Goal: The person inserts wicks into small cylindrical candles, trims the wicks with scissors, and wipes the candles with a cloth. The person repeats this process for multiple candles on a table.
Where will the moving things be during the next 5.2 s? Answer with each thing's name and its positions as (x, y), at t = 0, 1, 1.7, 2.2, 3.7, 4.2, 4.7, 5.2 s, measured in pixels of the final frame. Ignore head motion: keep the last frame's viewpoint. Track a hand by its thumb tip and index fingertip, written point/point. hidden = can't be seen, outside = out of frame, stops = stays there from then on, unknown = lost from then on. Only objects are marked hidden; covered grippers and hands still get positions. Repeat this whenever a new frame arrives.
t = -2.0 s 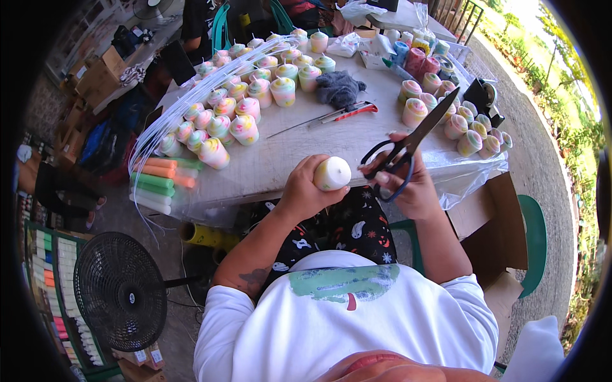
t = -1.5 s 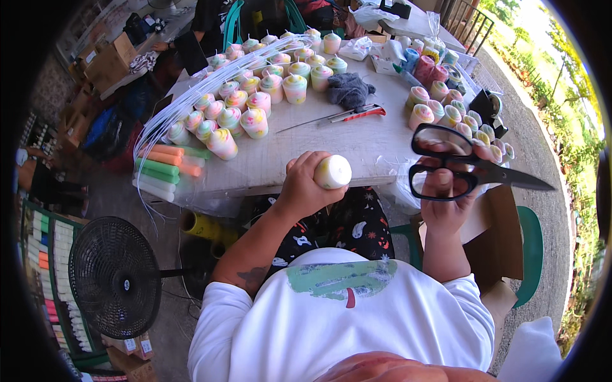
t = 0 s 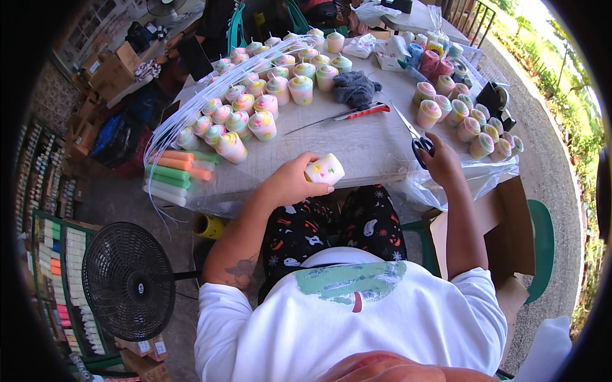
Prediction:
pastel swirl candle: (324, 171) (336, 125) (336, 125) (318, 115) (290, 105) stops
black-handled scissors: (416, 139) (349, 152) (421, 134) stops
white wick string: hidden (282, 156) (280, 183) (251, 223) (389, 152) (405, 142) (403, 137) (459, 154)
left hand: (328, 188)/(322, 166) (321, 105)/(314, 105) (279, 181)/(277, 182) (244, 222)/(243, 222) (297, 187)/(299, 184) (323, 138)/(317, 141) (320, 129)/(318, 128) (450, 144)/(447, 138)
right hand: (420, 151)/(427, 135) (365, 142)/(330, 163) (413, 150)/(429, 134) (315, 131)/(325, 96) (470, 125)/(463, 122) (485, 151)/(481, 145) (490, 153)/(486, 146) (463, 160)/(470, 142)

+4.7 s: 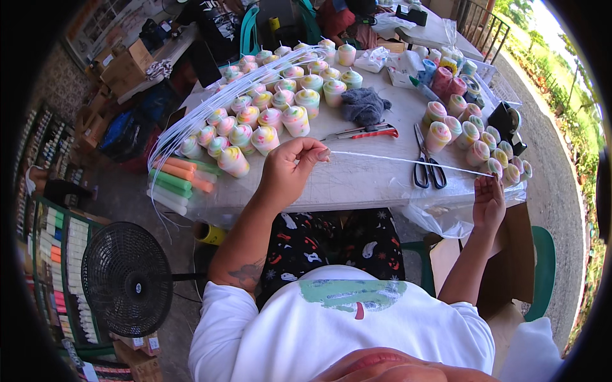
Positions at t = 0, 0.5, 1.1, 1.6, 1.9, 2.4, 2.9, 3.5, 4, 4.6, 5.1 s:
pastel swirl candle: (435, 113) (435, 113) (427, 112) (371, 128) (320, 160) (324, 167) (319, 168) (308, 226) (284, 204) (271, 194) (271, 187)
white wick string: (409, 161) (465, 185) (488, 186) (428, 178) (391, 172) (368, 178) (383, 190) (334, 226) (307, 216) (295, 211) (305, 220)
red box cutter: (370, 134) (370, 134) (370, 134) (370, 134) (370, 134) (370, 134) (370, 134) (370, 134) (382, 130) (401, 140) (401, 140)
thin metal rod: (342, 134) (342, 134) (342, 134) (342, 134) (342, 134) (342, 134) (342, 134) (342, 134) (342, 134) (341, 162) (344, 171)
left hand: (323, 152)/(322, 150) (456, 175)/(454, 168) (432, 125)/(429, 102) (385, 144)/(375, 109) (312, 152)/(319, 144) (328, 168)/(321, 151) (330, 177)/(319, 151) (301, 235)/(322, 192) (263, 191)/(290, 173) (246, 175)/(271, 168) (241, 170)/(269, 167)
right hand: (498, 180)/(494, 173) (469, 192)/(477, 172) (486, 192)/(483, 187) (432, 188)/(430, 181) (388, 185)/(387, 178) (370, 187)/(375, 183) (381, 188)/(383, 185) (301, 163)/(297, 156) (399, 139)/(395, 131) (330, 178)/(329, 173) (335, 207)/(328, 198)

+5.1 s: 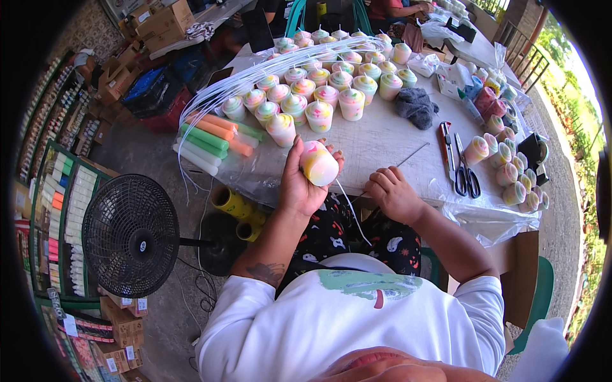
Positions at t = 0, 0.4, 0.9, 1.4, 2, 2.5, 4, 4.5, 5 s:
pastel swirl candle: (318, 163) (327, 163) (363, 155) (367, 155) (369, 164) (278, 143) (374, 132) (375, 131) (177, 176)
white wick string: (348, 202) (373, 174) (377, 196) (377, 196) (388, 205) (320, 166) (380, 200) (383, 205) (366, 192)
gray cloth: (416, 107) (416, 107) (416, 107) (416, 107) (416, 107) (416, 107) (400, 143) (403, 138) (382, 147)
thin metal rod: (405, 160) (463, 162) (390, 183) (401, 190) (393, 194) (398, 136) hidden hidden hidden
left hand: (293, 139)/(322, 142) (303, 138)/(326, 137) (346, 128)/(357, 123) (374, 144)/(347, 112) (380, 161)/(351, 123) (254, 127)/(261, 113) (384, 124)/(381, 118) (385, 126)/(381, 118) (140, 207)/(160, 124)
right hand: (374, 196)/(370, 186) (435, 162)/(431, 157) (398, 200)/(395, 188) (391, 193)/(391, 178) (395, 206)/(393, 198) (395, 171)/(391, 157) (388, 154)/(406, 136) (387, 151)/(412, 118) (338, 168)/(343, 141)

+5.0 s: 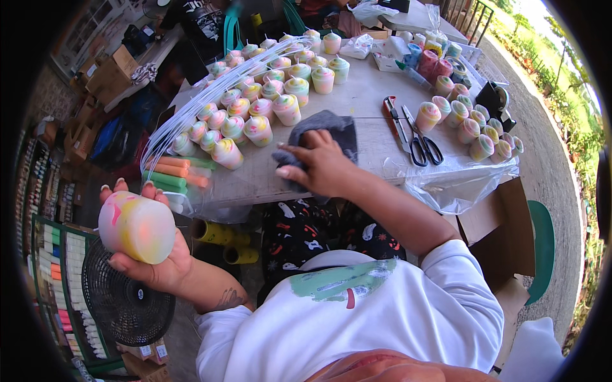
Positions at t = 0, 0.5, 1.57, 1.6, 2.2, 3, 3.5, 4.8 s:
pastel swirl candle: (137, 227) (235, 189) (300, 175) (290, 163) (272, 151) (290, 159) (310, 150) (312, 156)
white wick string: (311, 193) (280, 185) (343, 192) (339, 188) (347, 174) (477, 162) (359, 165) (341, 156)
gray cloth: (320, 143) (387, 153) (382, 130) stops
left hand: (113, 260)/(113, 187) (219, 192)/(223, 157) (291, 176)/(314, 146) (265, 158)/(294, 129) (250, 142)/(271, 128) (315, 171)/(264, 125) (321, 162)/(300, 126) (317, 162)/(317, 131)
right hand: (282, 177)/(284, 149) (380, 173)/(382, 165) (343, 166)/(320, 160) (342, 179)/(319, 173) (375, 184)/(358, 173) (471, 172)/(467, 156) (367, 174)/(367, 165) (359, 167)/(357, 158)

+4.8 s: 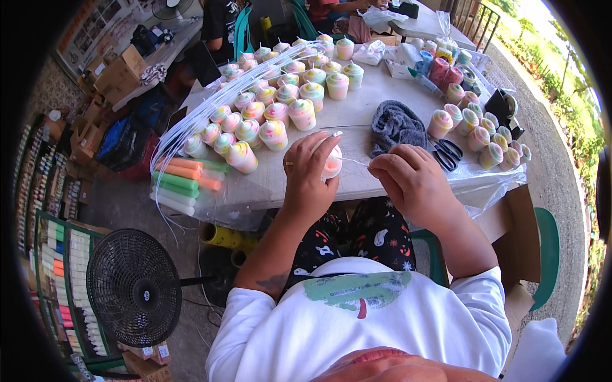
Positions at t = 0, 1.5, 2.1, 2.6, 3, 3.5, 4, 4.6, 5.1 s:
pastel swirl candle: (330, 161) (312, 155) (312, 155) (312, 155) (313, 152) (321, 164) (323, 167) (324, 168) (334, 170)
white wick string: (361, 163) (349, 197) (359, 200) (374, 190) (418, 172) (344, 179) (346, 178) (361, 185) (361, 184)
left hand: (335, 168)/(336, 137) (275, 212)/(270, 215) (266, 224)/(265, 226) (281, 228)/(283, 230) (326, 160)/(301, 132) (293, 153)/(324, 151) (304, 161)/(325, 151) (313, 163)/(323, 151) (335, 169)/(331, 152)
right hand: (378, 174)/(377, 165) (422, 187)/(417, 186) (446, 179)/(442, 173) (462, 149)/(454, 144) (413, 162)/(413, 142) (354, 189)/(353, 180) (349, 190)/(351, 177) (360, 189)/(362, 182) (361, 189)/(362, 183)

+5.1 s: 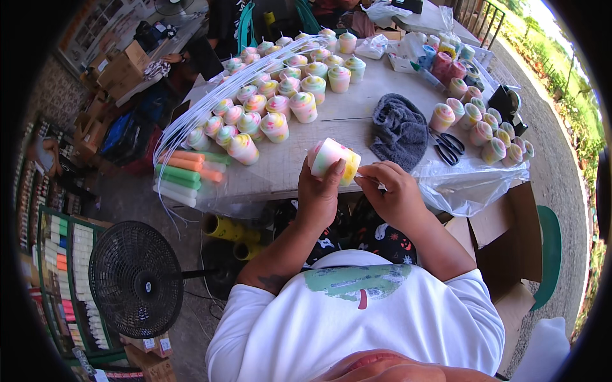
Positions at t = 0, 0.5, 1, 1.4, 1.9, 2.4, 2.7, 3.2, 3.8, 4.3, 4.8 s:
pastel swirl candle: (335, 161) (344, 164) (350, 163) (370, 165) (372, 159) (367, 161) (369, 162) (354, 148) (366, 140) (365, 137) (365, 135)
white wick string: (361, 176) (304, 147) (303, 144) (326, 125) (351, 142) (381, 168) (380, 168) (375, 161) (382, 154) (384, 154) (387, 158)
left hand: (335, 160)/(332, 144) (351, 165)/(341, 146) (310, 148)/(330, 136) (295, 89)/(304, 87) (358, 160)/(365, 108) (373, 176)/(373, 143) (372, 174)/(374, 143) (349, 164)/(366, 129) (381, 151)/(377, 152) (382, 152)/(379, 151) (381, 156)/(377, 155)
right hand: (361, 180)/(363, 174) (366, 185)/(370, 170) (353, 191)/(366, 149) (372, 190)/(386, 157) (370, 175)/(388, 154) (398, 175)/(392, 164) (389, 178)/(385, 170) (399, 164)/(396, 162) (385, 161)/(393, 143) (389, 158)/(386, 154) (394, 162)/(393, 159)

